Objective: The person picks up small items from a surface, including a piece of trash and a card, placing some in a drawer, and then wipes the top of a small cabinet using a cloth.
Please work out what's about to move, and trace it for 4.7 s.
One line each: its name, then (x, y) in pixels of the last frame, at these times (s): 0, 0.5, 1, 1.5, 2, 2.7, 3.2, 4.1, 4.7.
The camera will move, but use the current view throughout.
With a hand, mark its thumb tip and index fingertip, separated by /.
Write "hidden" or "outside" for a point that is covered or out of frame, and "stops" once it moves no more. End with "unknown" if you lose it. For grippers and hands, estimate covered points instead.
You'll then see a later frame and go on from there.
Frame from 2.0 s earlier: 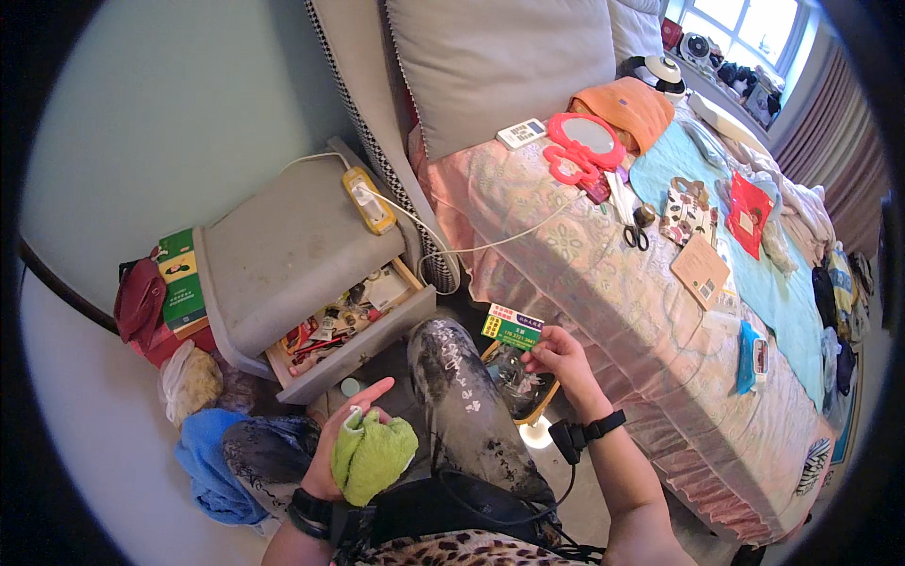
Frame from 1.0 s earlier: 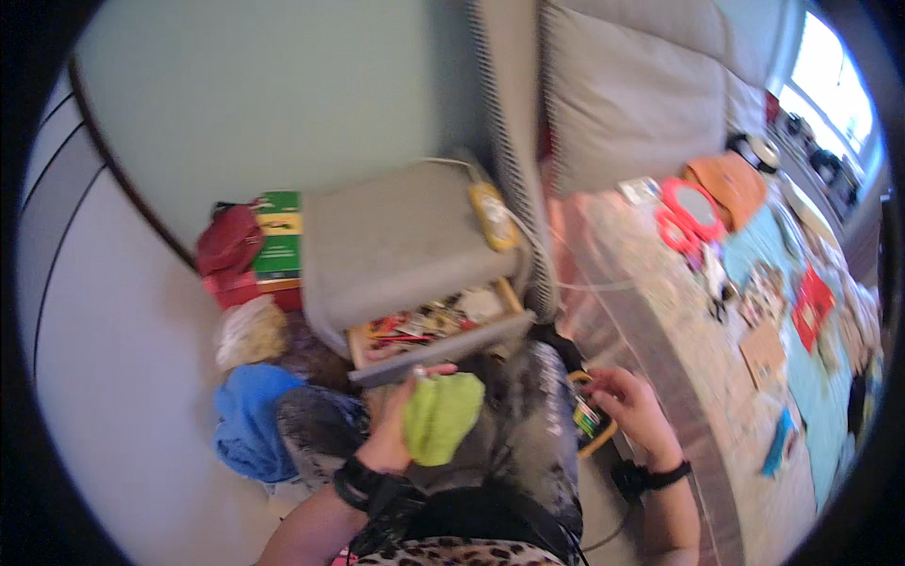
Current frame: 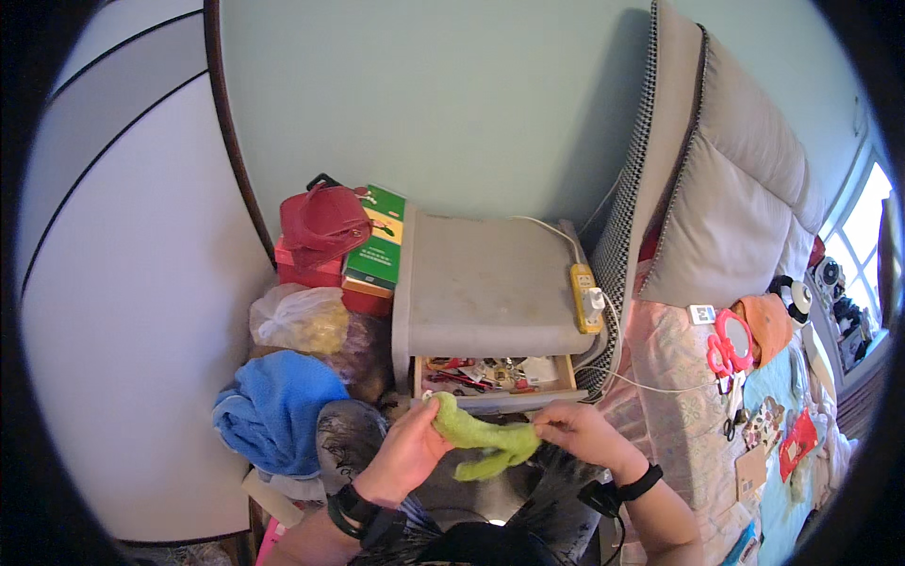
green cleaning cloth: (485, 437) (483, 483) (515, 448) (544, 436) (482, 260) (429, 275) (429, 275) (437, 308) (439, 282)
left hand: (429, 402)/(450, 399) (488, 449)/(504, 442) (469, 401)/(491, 393) (516, 430)/(526, 414) (367, 315)/(368, 308) (391, 304)/(398, 307) (363, 285)/(374, 287) (401, 315)/(395, 301) (404, 309)/(395, 291)
right hand: (538, 432)/(538, 426) (518, 472)/(501, 424) (551, 452)/(545, 443) (575, 388)/(553, 379) (502, 236)/(495, 219) (449, 358)/(448, 352) (481, 392)/(485, 387) (432, 354)/(424, 322) (432, 324)/(422, 297)

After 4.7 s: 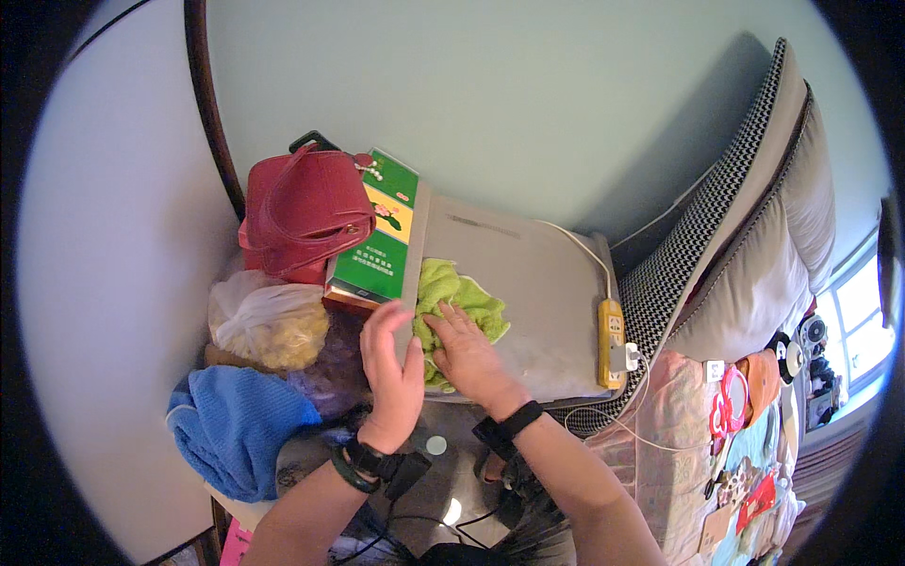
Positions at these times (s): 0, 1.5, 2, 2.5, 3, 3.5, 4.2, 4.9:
green cleaning cloth: (458, 303) (451, 237) (457, 225) (452, 261) (442, 300) (450, 271) (454, 300) (465, 313)
left hand: (411, 342)/(402, 317) (483, 406)/(491, 371) (485, 406)/(493, 374) (487, 406)/(492, 376) (490, 393)/(491, 367) (489, 402)/(497, 385) (487, 407)/(492, 389) (420, 382)/(422, 353)
right hand: (440, 352)/(431, 315) (442, 272)/(439, 253) (444, 270)/(444, 256) (441, 303)/(440, 283) (434, 354)/(435, 315) (445, 316)/(442, 283) (455, 356)/(445, 318) (461, 363)/(453, 328)

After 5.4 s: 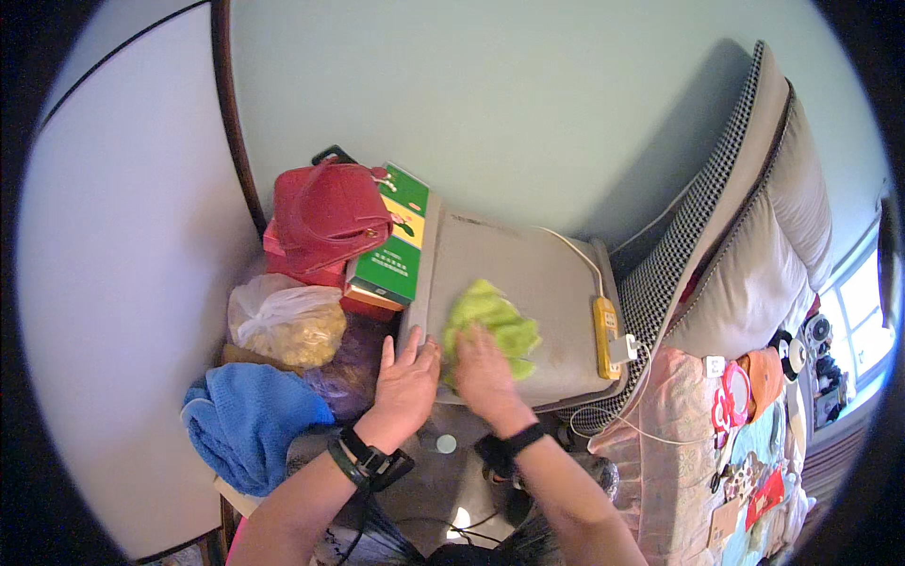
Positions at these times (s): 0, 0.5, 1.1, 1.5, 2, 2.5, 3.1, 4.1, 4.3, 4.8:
green cleaning cloth: (492, 324) (564, 339) (500, 331) (531, 348) (585, 350) (502, 352) (476, 343) (564, 346) (569, 383) (578, 341)
right hand: (466, 363)/(465, 334) (548, 378)/(551, 350) (495, 377)/(494, 346) (494, 374)/(502, 347) (568, 387)/(571, 365) (511, 380)/(507, 361) (485, 375)/(483, 357) (567, 371)/(561, 352) (604, 368)/(594, 351) (630, 301)/(616, 289)

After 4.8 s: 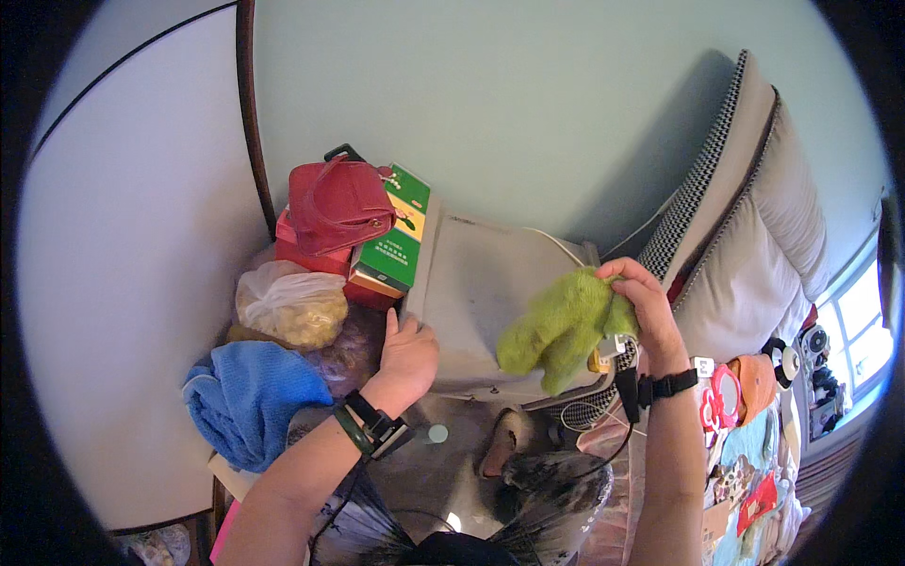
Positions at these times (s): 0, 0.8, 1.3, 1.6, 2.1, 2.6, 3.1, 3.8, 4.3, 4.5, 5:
green cleaning cloth: (566, 325) (498, 304) (546, 316) (523, 323) (567, 326) (551, 320) (519, 315) (516, 316) (523, 310) (505, 316) (498, 289)
left hand: (428, 353)/(427, 345) (454, 332)/(456, 310) (447, 329)/(449, 310) (451, 328)/(450, 311) (452, 331)/(453, 312) (453, 332)/(456, 313) (452, 332)/(454, 315) (454, 331)/(455, 313) (453, 334)/(460, 316) (459, 354)/(467, 340) (466, 360)/(467, 352)
right hand: (614, 289)/(601, 278) (464, 342)/(469, 305) (536, 352)/(534, 326) (487, 353)/(489, 329) (554, 356)/(554, 340) (540, 352)/(537, 336) (510, 350)/(504, 335) (510, 350)/(501, 335) (518, 327)/(510, 313) (500, 351)/(488, 329) (499, 325)/(482, 306)

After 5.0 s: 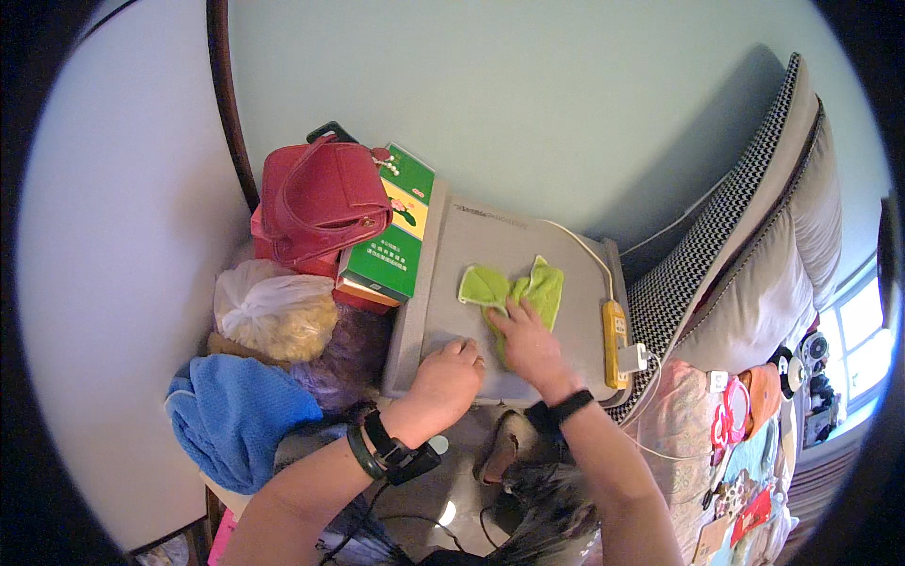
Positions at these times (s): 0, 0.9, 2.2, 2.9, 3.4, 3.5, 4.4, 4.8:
green cleaning cloth: (512, 296) (519, 275) (547, 280) (514, 339) (510, 339) (510, 339) (588, 343) (507, 335)
left hand: (473, 380)/(473, 368) (481, 383)/(480, 367) (468, 372)/(479, 344) (458, 355)/(474, 323) (458, 355)/(473, 325) (456, 355)/(472, 324) (445, 348)/(468, 313) (452, 338)/(467, 301)
right hand: (511, 338)/(493, 315) (511, 309)/(496, 288) (537, 318)/(524, 296) (492, 386)/(482, 358) (486, 385)/(478, 360) (499, 386)/(490, 362) (572, 388)/(569, 363) (481, 384)/(470, 354)

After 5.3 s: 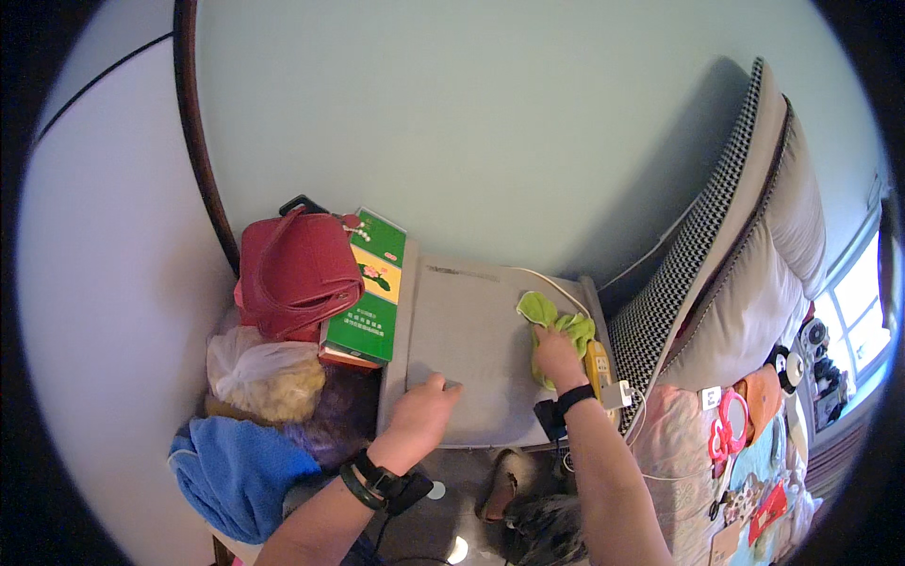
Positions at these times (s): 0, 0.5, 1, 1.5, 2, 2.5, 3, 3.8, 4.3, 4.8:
green cleaning cloth: (554, 328) (520, 362) (523, 345) (504, 310) (465, 265) (449, 274) (440, 354) (450, 342) (461, 266) (441, 310)
left hand: (441, 406)/(454, 390) (443, 406)/(452, 395) (458, 405)/(464, 385) (479, 430)/(487, 400) (484, 428)/(492, 400) (481, 429)/(488, 399) (476, 426)/(482, 403) (476, 436)/(486, 407) stops
right hand: (536, 351)/(531, 329) (545, 375)/(526, 351) (539, 370)/(539, 336) (495, 353)/(486, 327) (457, 300)/(444, 278) (457, 310)/(439, 289) (445, 404)/(417, 380) (447, 386)/(429, 356) (444, 293)/(440, 274) (443, 349)/(425, 328)

